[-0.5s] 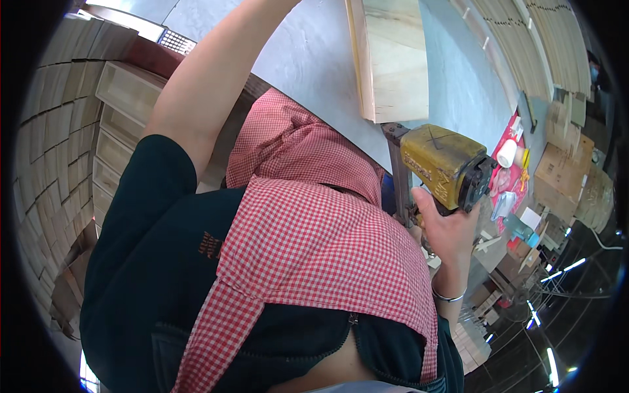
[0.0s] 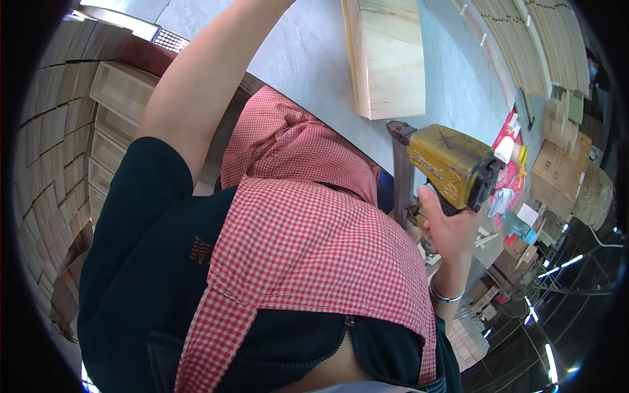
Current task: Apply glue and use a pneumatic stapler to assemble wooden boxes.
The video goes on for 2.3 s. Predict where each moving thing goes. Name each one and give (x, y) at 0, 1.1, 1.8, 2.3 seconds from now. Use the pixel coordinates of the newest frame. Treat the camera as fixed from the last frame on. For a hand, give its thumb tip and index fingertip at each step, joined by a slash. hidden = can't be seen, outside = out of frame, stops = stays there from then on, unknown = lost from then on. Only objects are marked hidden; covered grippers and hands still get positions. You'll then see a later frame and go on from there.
yellow pneumatic stapler: (444, 167) (467, 171) (486, 187) (489, 160)
left hand: outside outside (413, 85)/(424, 45) (412, 88)/(425, 49)
right hand: (423, 189)/(445, 174) (443, 188)/(456, 178) (468, 194)/(472, 193) (474, 172)/(476, 174)

